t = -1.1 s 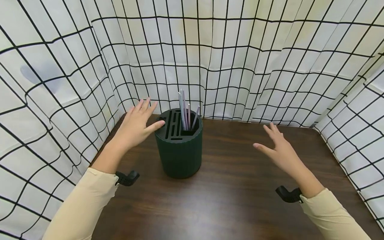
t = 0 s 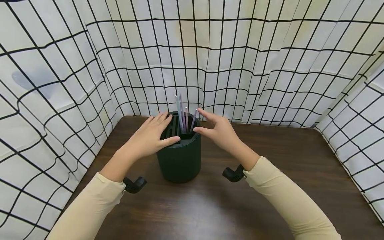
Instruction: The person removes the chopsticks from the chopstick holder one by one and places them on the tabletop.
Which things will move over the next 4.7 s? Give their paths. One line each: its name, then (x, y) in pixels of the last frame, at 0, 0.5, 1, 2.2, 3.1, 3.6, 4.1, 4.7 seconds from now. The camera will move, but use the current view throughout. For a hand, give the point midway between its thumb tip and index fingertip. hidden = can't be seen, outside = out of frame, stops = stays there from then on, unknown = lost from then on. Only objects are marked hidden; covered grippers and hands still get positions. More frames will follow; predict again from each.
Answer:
purple chopstick: (193, 121) (193, 120) (207, 104) (222, 168) (221, 173) stops
right hand: (189, 118) (184, 117) (204, 93) (217, 145) (216, 151) (218, 149) (211, 120) (186, 111)

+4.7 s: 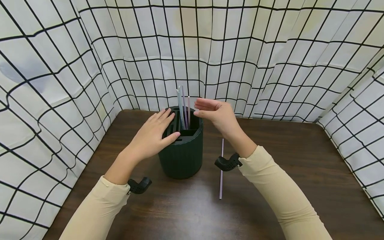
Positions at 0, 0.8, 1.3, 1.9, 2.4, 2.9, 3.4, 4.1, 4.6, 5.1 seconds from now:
pink chopstick: (189, 113) (189, 111) (216, 75) (251, 116) (239, 156) (235, 165) (235, 170) stops
right hand: (188, 106) (180, 106) (213, 60) (249, 92) (231, 131) (229, 142) (226, 146) (228, 136) (205, 112) (187, 96)

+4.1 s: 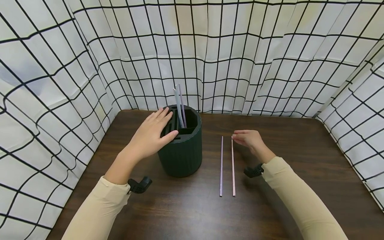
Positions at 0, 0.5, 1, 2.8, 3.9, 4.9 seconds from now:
purple chopstick: (182, 106) (182, 106) (182, 106) (244, 70) (246, 159) (243, 169)
right hand: (227, 134) (202, 110) (184, 95) (247, 48) (239, 135) (238, 143)

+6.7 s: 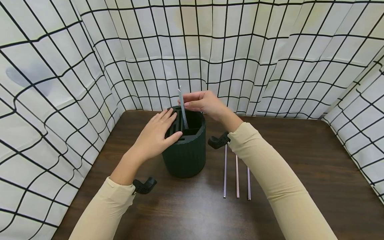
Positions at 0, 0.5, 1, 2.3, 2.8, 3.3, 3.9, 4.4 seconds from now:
light blue chopstick: (184, 108) (186, 105) (200, 84) (262, 157) (260, 165) (258, 170) stops
right hand: (176, 101) (177, 99) (195, 69) (253, 134) (252, 144) (253, 142) (227, 114) (205, 101)

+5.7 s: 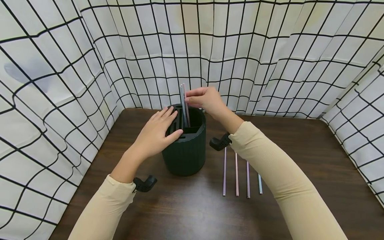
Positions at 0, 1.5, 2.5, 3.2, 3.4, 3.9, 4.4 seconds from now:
pink chopstick: (187, 105) (277, 130) (275, 167) (272, 172) stops
right hand: (178, 97) (267, 106) (260, 143) (259, 135) (253, 126) (224, 108) (199, 97)

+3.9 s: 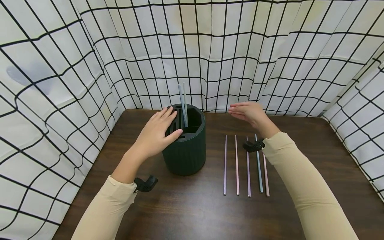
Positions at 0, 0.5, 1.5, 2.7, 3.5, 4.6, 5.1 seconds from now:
pale green chopstick: (182, 106) (182, 106) (187, 109) (270, 107) (279, 155) (275, 167) (275, 167)
right hand: (223, 107) (198, 97) (178, 95) (271, 79) (271, 133) (265, 141) (245, 115)

